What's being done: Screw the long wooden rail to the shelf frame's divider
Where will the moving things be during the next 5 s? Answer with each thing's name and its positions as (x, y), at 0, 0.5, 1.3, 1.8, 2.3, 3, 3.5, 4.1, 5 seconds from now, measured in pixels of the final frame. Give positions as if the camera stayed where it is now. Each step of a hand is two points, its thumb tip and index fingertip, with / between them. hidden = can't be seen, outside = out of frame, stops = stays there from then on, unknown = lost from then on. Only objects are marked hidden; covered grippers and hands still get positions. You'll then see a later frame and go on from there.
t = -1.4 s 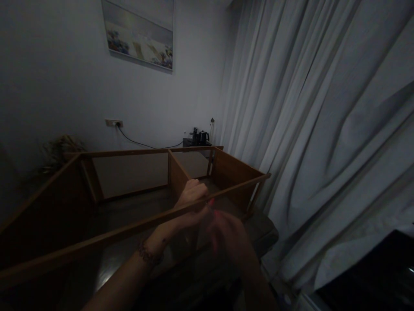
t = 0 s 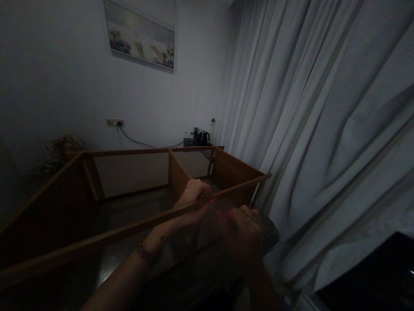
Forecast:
right hand: (221, 211)/(225, 227) (225, 213)/(220, 216) (226, 210)/(220, 215) (218, 211)/(210, 236) (217, 213)/(213, 235) (216, 210)/(209, 243) (216, 217)/(214, 229) (220, 215)/(216, 222) (228, 214)/(210, 215)

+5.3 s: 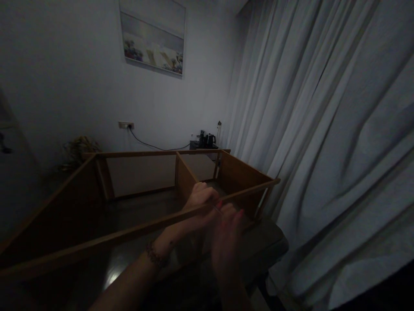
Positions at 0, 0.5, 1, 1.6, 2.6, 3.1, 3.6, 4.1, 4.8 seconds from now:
right hand: (223, 212)/(206, 217) (225, 224)/(208, 225) (224, 225)/(222, 221) (230, 226)/(222, 220) (228, 221)/(228, 220) (228, 221)/(226, 214) (225, 223)/(221, 220) (223, 227)/(222, 229) (230, 225)/(226, 219)

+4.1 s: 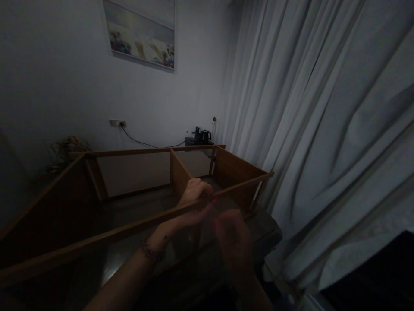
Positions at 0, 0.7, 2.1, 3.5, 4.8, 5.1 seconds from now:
right hand: (217, 221)/(215, 222) (224, 218)/(219, 213) (210, 225)/(202, 218) (216, 219)/(204, 213) (234, 208)/(219, 224) (217, 216)/(207, 224)

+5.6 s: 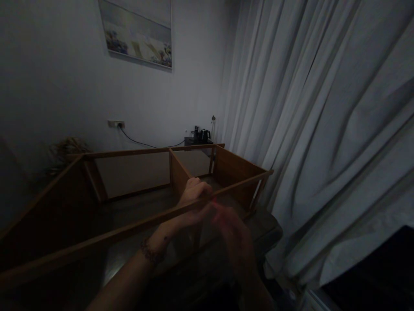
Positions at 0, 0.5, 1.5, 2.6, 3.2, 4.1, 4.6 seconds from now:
small metal hex key: (213, 206) (214, 207) (227, 209) (239, 203) (220, 202) (219, 208) (216, 206)
right hand: (221, 221)/(213, 207) (225, 219)/(213, 214) (229, 205)/(228, 207) (244, 207)/(237, 203) (230, 212)/(222, 203) (230, 212)/(221, 205) (225, 217)/(216, 208)

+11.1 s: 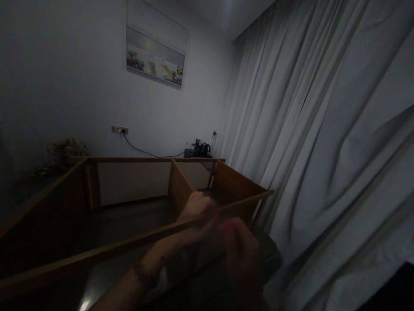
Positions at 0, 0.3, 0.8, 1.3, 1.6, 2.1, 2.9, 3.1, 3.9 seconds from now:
small metal hex key: (219, 222) (218, 222) (217, 227) (212, 230) (218, 218) (219, 227) (214, 224) stops
right hand: (226, 225)/(220, 229) (229, 228)/(223, 220) (226, 238)/(216, 230) (211, 239)/(212, 238) (229, 223)/(228, 219) (224, 243)/(220, 229) (217, 240)/(213, 233) (216, 236)/(212, 235) (221, 233)/(219, 259)

